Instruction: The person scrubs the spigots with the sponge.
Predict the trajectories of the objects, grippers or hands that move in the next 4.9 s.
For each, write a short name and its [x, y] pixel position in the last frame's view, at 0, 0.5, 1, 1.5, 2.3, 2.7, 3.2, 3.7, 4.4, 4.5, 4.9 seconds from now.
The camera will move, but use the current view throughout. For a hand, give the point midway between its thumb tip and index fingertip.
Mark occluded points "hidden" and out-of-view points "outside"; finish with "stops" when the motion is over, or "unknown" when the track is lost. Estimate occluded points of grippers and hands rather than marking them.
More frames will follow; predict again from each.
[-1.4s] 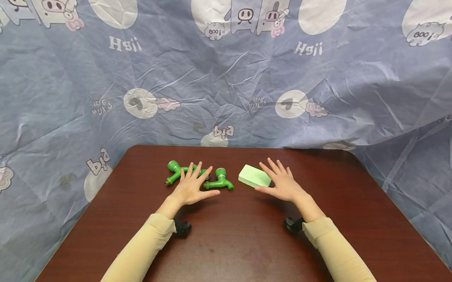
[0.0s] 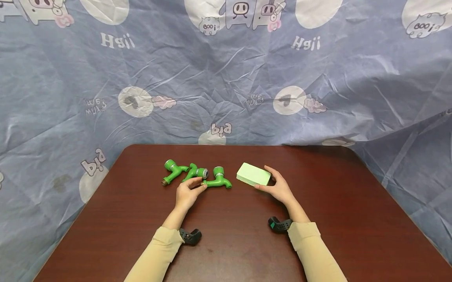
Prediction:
light green sponge: [254, 175] [253, 175] [255, 174] [256, 174] [251, 168] [248, 166] [248, 164] [244, 164] [247, 161] [252, 156] [261, 156]
green spigot: [219, 179] [219, 179] [219, 179] [218, 180] [221, 177] [225, 174] [223, 170] [219, 171] [226, 171] [232, 167] [230, 165]
left hand: [209, 182] [210, 182] [211, 184] [212, 184] [214, 181] [219, 176] [224, 171] [224, 173] [224, 172] [223, 171] [220, 169]
right hand: [266, 176] [265, 177] [266, 175] [268, 174] [263, 169] [260, 167] [259, 166] [256, 166] [259, 162] [264, 160] [272, 157]

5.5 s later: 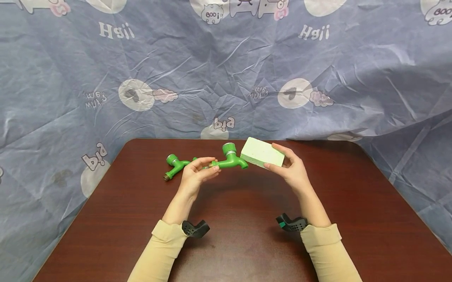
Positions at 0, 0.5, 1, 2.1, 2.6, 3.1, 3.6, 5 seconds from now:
light green sponge: [262, 154] [260, 153] [254, 153] [245, 156] [267, 147] [260, 156] [256, 157] [260, 150]
green spigot: [231, 159] [233, 159] [229, 160] [221, 157] [226, 154] stops
right hand: [274, 155] [273, 155] [266, 156] [257, 158] [278, 150] [271, 156] [267, 158] [273, 152]

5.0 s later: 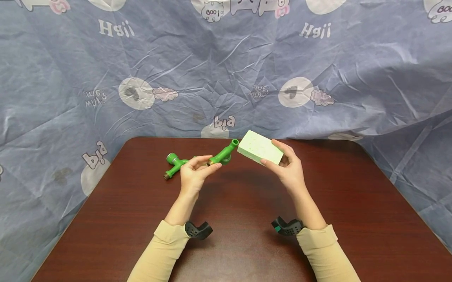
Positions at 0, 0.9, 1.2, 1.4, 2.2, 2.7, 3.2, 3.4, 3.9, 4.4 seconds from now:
light green sponge: [260, 149] [254, 149] [249, 151] [256, 148] [251, 150] [249, 152] [250, 152] [252, 151] [257, 148] [256, 148]
right hand: [273, 151] [264, 153] [261, 155] [267, 152] [261, 156] [259, 158] [261, 156] [262, 156] [267, 153] [268, 153]

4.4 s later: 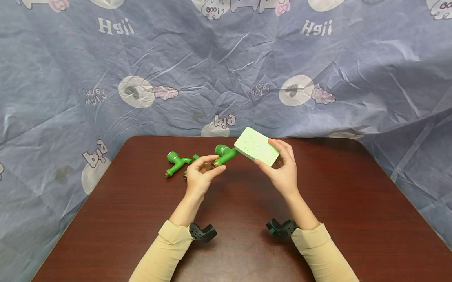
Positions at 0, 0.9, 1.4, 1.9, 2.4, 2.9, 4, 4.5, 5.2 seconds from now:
light green sponge: [257, 146] [264, 146] [261, 149] [261, 149] [262, 149] [263, 147] [243, 155] [252, 150] [252, 152]
green spigot: [227, 155] [228, 156] [227, 155] [228, 156] [231, 157] [234, 155] [221, 162] [233, 160] [225, 154]
right hand: [268, 151] [273, 149] [270, 151] [271, 150] [271, 150] [274, 149] [255, 158] [265, 153] [264, 155]

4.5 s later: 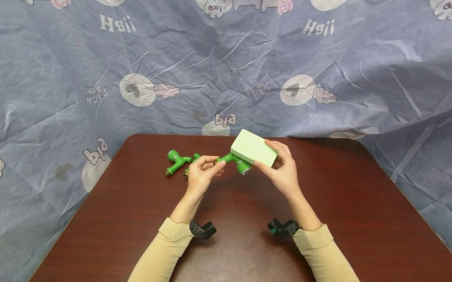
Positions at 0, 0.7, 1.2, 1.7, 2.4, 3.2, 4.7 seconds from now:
green spigot: [234, 159] [226, 153] [227, 150] [225, 148] [231, 150] [228, 150] [224, 155]
left hand: [227, 161] [223, 158] [220, 156] [217, 155] [221, 157] [215, 151] [211, 155]

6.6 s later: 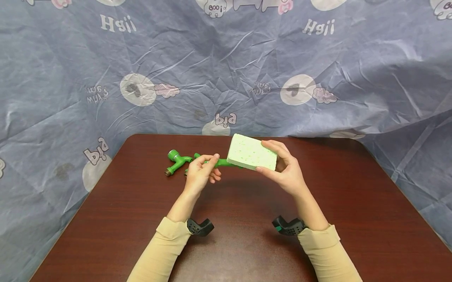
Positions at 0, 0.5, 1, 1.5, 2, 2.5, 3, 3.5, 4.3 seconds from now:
light green sponge: [252, 153] [255, 151] [255, 150] [261, 145] [264, 147] [262, 151] [261, 151] [262, 146] [244, 154]
green spigot: [225, 163] [226, 159] [227, 159] [231, 156] [225, 151] [226, 152] [226, 152] [222, 154] [226, 164]
right hand: [265, 157] [269, 154] [269, 153] [274, 148] [275, 149] [273, 151] [273, 151] [274, 148] [256, 157]

